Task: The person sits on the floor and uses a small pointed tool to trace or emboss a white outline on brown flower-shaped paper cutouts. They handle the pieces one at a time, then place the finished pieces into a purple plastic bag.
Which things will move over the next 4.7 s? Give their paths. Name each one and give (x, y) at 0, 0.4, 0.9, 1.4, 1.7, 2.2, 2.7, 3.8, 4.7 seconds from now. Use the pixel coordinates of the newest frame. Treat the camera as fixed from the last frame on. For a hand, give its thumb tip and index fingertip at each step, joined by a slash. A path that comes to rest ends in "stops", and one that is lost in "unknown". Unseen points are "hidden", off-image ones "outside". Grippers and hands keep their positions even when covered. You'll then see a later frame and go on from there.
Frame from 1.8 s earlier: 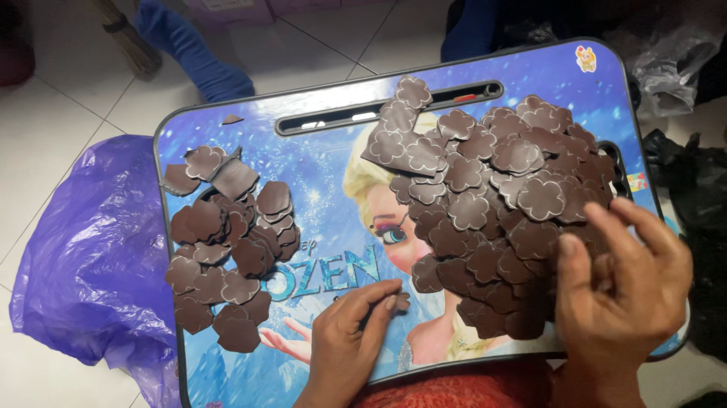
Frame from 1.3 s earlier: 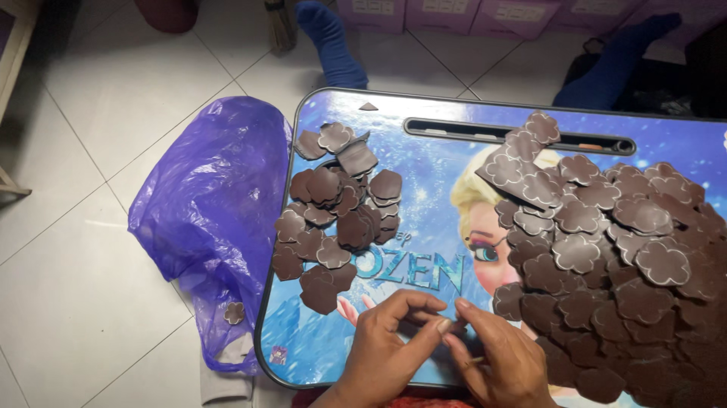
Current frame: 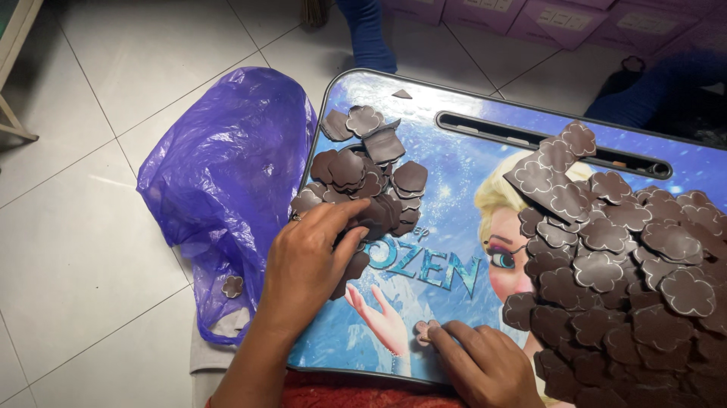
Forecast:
tan flower-shaped template: (426, 332) (467, 334) (440, 307) (424, 304) (417, 300) (420, 298) (423, 300) stops
brown flower cutout: (369, 215) (435, 307) (425, 303) (419, 299) (417, 298) (420, 298) (423, 298) stops
left hand: (366, 232)/(365, 200) (430, 315)/(427, 273) (423, 328)/(412, 290) (416, 322)/(402, 287) (415, 322)/(405, 289) (418, 321)/(407, 287) (421, 319)/(409, 287) (414, 311)/(410, 288) (402, 304)/(406, 281)
right hand: (451, 356)/(437, 327) (472, 345)/(485, 337) (462, 314)/(454, 291) (445, 311)/(441, 287) (433, 304)/(431, 284) (443, 309)/(445, 285) (439, 316)/(443, 290) (438, 322)/(447, 292) (437, 321)/(447, 295)

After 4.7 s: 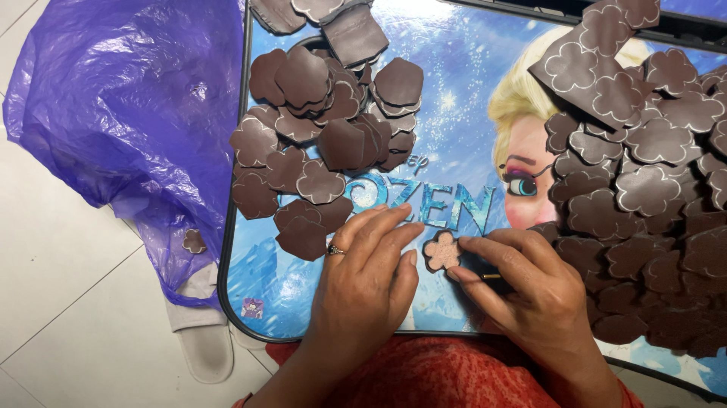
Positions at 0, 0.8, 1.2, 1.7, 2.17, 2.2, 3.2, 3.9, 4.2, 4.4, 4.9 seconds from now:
thin gold tracing pen: (491, 277) (501, 271) (494, 274) (493, 276) (490, 275) (490, 275) (490, 267) (566, 294) (489, 298) (474, 298) (454, 304)
left hand: (411, 260)/(415, 230) (437, 265)/(428, 242) (439, 265)/(430, 241) (439, 264)/(432, 241) (439, 264)/(429, 240) (439, 264)/(429, 240) (435, 266)/(429, 237) (442, 301)/(446, 259) (425, 310)/(439, 262) (424, 310)/(432, 262) (415, 313)/(424, 263)
right hand: (456, 273)/(469, 241) (483, 258)/(486, 237) (473, 264)/(478, 238) (476, 265)/(477, 240) (451, 279)/(473, 244) (451, 279)/(473, 244) (451, 275)/(470, 241) (579, 291)/(542, 261) (491, 301)/(480, 288) (464, 292)/(461, 285) (442, 295)/(447, 289)

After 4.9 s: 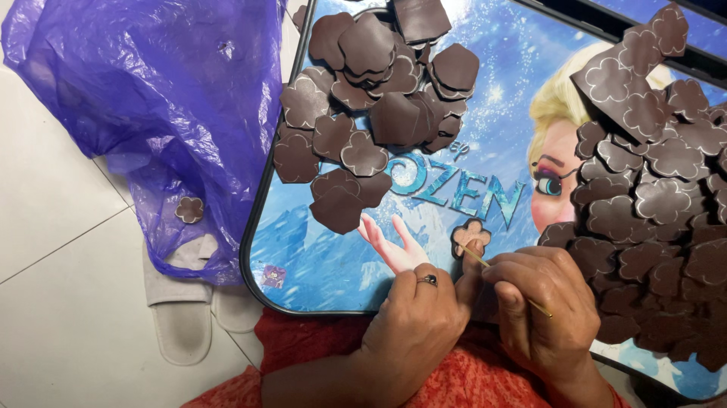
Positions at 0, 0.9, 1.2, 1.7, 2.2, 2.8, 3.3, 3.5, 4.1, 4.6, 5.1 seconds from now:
thin gold tracing pen: (507, 281) (499, 284) (513, 261) (514, 256) (522, 249) (534, 262) (545, 272) (538, 276) (541, 277) (529, 287) (520, 285)
left hand: (449, 293)/(464, 246) (439, 294)/(451, 252) (452, 291)/(462, 243) (451, 291)/(460, 245) (455, 295)/(464, 244) (461, 285)/(472, 240) (460, 278)/(481, 234) (462, 280)/(481, 235) (456, 283)/(486, 238) (465, 266)/(487, 240) (459, 264)/(484, 243)
right hand: (496, 272)/(498, 268) (489, 274)/(491, 274) (511, 252)/(503, 250) (508, 244)/(505, 246) (515, 235)/(511, 238) (527, 250)/(523, 252) (541, 257)/(536, 261) (529, 265)/(528, 267) (535, 263)/(532, 267) (522, 274)/(521, 275) (511, 273)/(510, 272)

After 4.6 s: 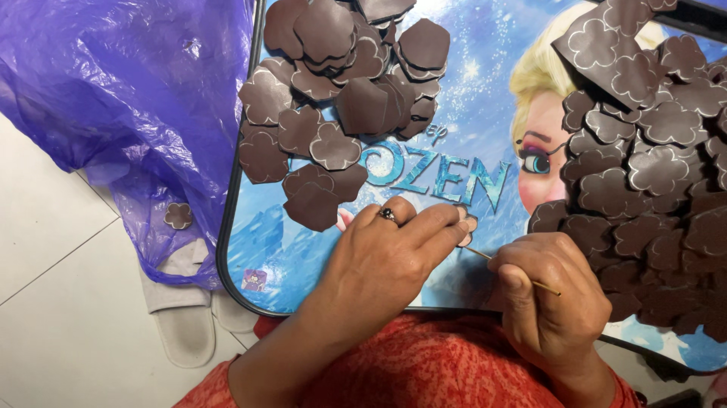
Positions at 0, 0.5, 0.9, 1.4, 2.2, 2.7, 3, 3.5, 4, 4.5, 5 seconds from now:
tan flower-shaped template: (462, 224) (460, 223) (461, 224) (463, 222) (474, 218) (488, 230) (474, 224) (556, 201) outside (523, 254) (486, 237)
thin gold tracing pen: (511, 270) (501, 269) (499, 271) (520, 266) (614, 296) (518, 308) hidden hidden hidden (557, 251) hidden
brown flower cutout: (461, 224) (459, 223) (460, 224) (461, 222) (477, 232) (493, 239) (478, 236) (570, 226) outside hidden hidden
left hand: (445, 253)/(465, 223) (437, 251)/(462, 226) (437, 252)/(463, 228) (440, 259)/(464, 226) (475, 254)/(473, 194) (490, 244)/(490, 223) (472, 236)/(475, 221) (564, 215)/(560, 203) outside (560, 278)/(556, 218) (467, 173)/(450, 159)
right hand: (502, 257)/(503, 258) (490, 257)/(490, 256) (489, 262)/(489, 260) (513, 255)/(511, 256) (599, 295)/(561, 308) (523, 295)/(514, 315) (502, 314)/(502, 313) (497, 318)/(496, 315) (505, 332)/(497, 324) (526, 262)/(530, 233) (509, 242)/(505, 232)

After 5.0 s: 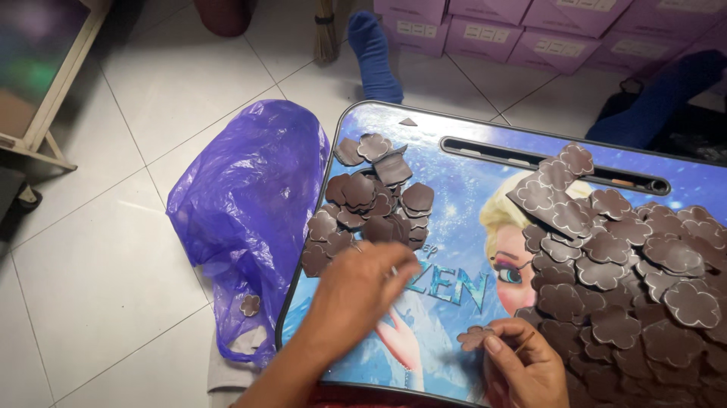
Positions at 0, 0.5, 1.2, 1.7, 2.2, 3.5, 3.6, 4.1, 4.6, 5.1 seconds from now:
tan flower-shaped template: (474, 337) (467, 342) (460, 339) (435, 333) (431, 329) (442, 330) stops
thin gold tracing pen: hidden hidden (506, 346) (464, 332) (456, 329) (478, 346) (479, 345) (478, 345) (476, 344) (489, 337)
brown flower cutout: (358, 188) (358, 199) (444, 340) (441, 340) (439, 337) (446, 338) stops
left hand: (415, 274)/(407, 265) (364, 198)/(355, 183) (435, 362)/(430, 320) (430, 354)/(420, 318) (428, 355)/(419, 318) (434, 348)/(424, 316) (435, 346)/(425, 316) (436, 346)/(426, 317) (434, 345)/(432, 312) (437, 341)/(433, 311)
right hand: (493, 342)/(490, 333) (487, 344)/(484, 338) (474, 346)/(476, 323) (449, 337)/(446, 316) (442, 335)/(438, 312) (456, 353)/(463, 326) (457, 353)/(464, 326) (458, 354)/(463, 326) (457, 350)/(460, 322) (465, 346)/(472, 319)

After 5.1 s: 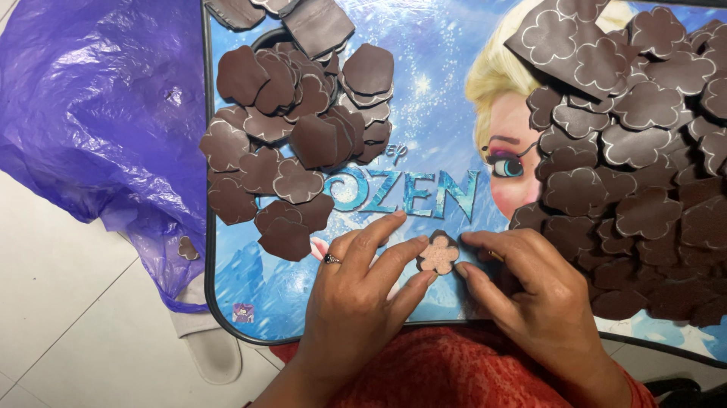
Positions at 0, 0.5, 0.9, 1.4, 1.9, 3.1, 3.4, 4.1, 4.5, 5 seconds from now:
thin gold tracing pen: (495, 256) (486, 261) (486, 260) (484, 259) (484, 260) (518, 318) (463, 306) (445, 305) (444, 295) (443, 290)
left hand: (430, 276)/(421, 241) (430, 274)/(420, 240) (428, 270)/(418, 241) (426, 268)/(414, 233) (426, 268)/(414, 240) (410, 308)/(430, 261) (419, 312)/(422, 263) (414, 321)/(402, 317) (417, 315)/(416, 268) (420, 309)/(415, 267)
right hand: (464, 270)/(471, 236) (465, 266)/(466, 240) (463, 266)/(466, 240) (464, 263)/(465, 239) (463, 265)/(465, 240) (520, 320)/(496, 290) (455, 300)/(456, 296) (437, 298)/(437, 295) (431, 287)/(434, 282) (429, 279)/(432, 276)

